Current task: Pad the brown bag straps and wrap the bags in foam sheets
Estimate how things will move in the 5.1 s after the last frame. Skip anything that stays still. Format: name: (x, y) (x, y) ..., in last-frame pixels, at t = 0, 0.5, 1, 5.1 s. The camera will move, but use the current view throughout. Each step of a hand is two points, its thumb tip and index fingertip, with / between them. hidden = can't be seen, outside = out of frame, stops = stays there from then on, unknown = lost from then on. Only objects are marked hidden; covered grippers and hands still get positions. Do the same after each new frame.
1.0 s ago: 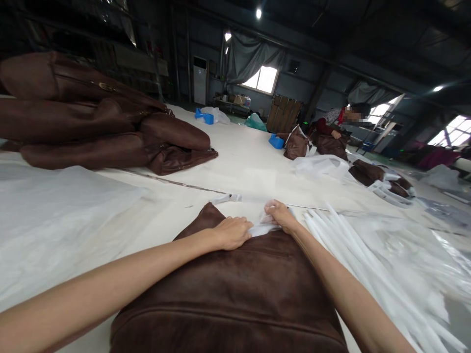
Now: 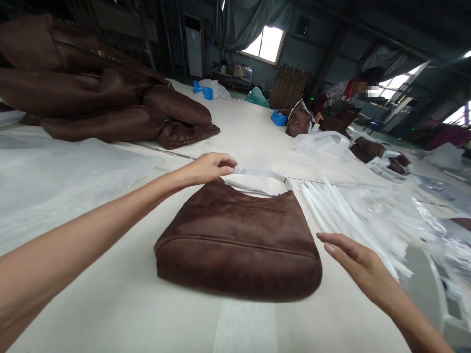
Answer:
brown leather handbag: (238, 238) (246, 245) (249, 244) hidden
left hand: (234, 173)/(237, 171) (227, 268)/(232, 244) (227, 291)/(248, 240) unknown
right hand: (325, 247)/(316, 238) (302, 275)/(300, 251) (306, 275)/(305, 243) unknown

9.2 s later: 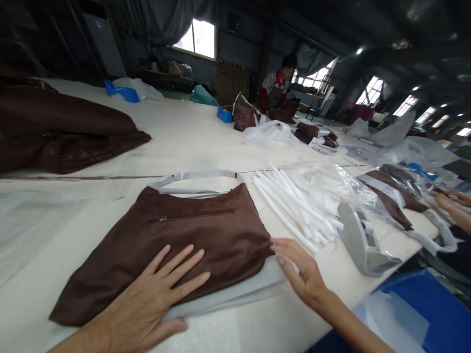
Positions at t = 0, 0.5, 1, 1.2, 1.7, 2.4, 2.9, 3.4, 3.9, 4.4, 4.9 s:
brown leather handbag: (177, 240) (188, 242) (189, 241) (189, 235) (192, 237) (190, 246) (184, 252) (177, 249) (186, 254) (180, 260) (188, 257)
long white foam wrapping strip: (212, 333) (212, 333) (212, 333) (212, 333) (212, 333) (212, 333) (203, 224) (199, 173) (202, 184) (191, 254) (202, 252)
white foam tube: hidden (294, 221) (263, 312) (201, 320) (217, 280) hidden hidden hidden hidden hidden hidden
left hand: (188, 324)/(210, 279) (189, 331)/(209, 270) (190, 297)/(210, 261) (192, 290)/(211, 257) (188, 294)/(211, 266) (183, 280)/(201, 263) (193, 308)/(211, 268) (193, 287)/(210, 270) (190, 306)/(206, 272) (159, 297)/(160, 279) (186, 299)/(194, 290)
right hand: (282, 260)/(270, 249) (295, 226)/(299, 228) (261, 317)/(269, 315) (188, 318)/(197, 325) (162, 305)/(154, 307) (215, 311)/(201, 281) (218, 215)/(216, 215) (201, 168)/(203, 171) (203, 199)/(200, 195) (208, 271)/(191, 261) outside/(193, 336)

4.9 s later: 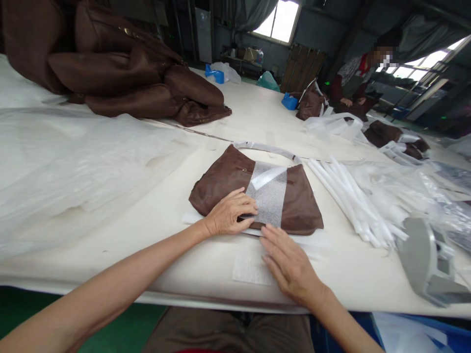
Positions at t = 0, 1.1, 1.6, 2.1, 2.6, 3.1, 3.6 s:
long white foam wrapping strip: (268, 194) (263, 201) (258, 210) (262, 199) (267, 195) stops
left hand: (253, 218)/(257, 216) (257, 231)/(258, 221) (253, 217)/(257, 223) (257, 211)/(252, 217) (254, 205)/(247, 211) (256, 196)/(247, 199) (258, 207)/(245, 207)
right hand: (268, 258)/(258, 237) (269, 285)/(248, 276) (271, 221)/(271, 229) (267, 212)/(271, 222) (268, 210)/(273, 220) (268, 209)/(273, 220) (267, 208)/(270, 216)

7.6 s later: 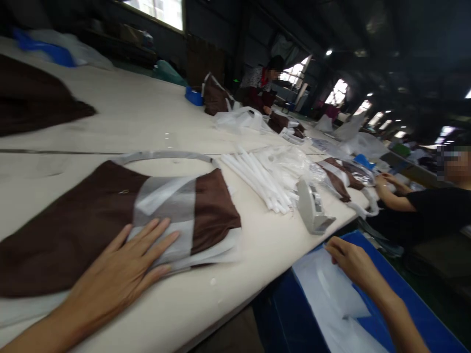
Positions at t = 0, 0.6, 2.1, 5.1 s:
right hand: (327, 249)/(333, 260) (188, 231)/(191, 234) unknown

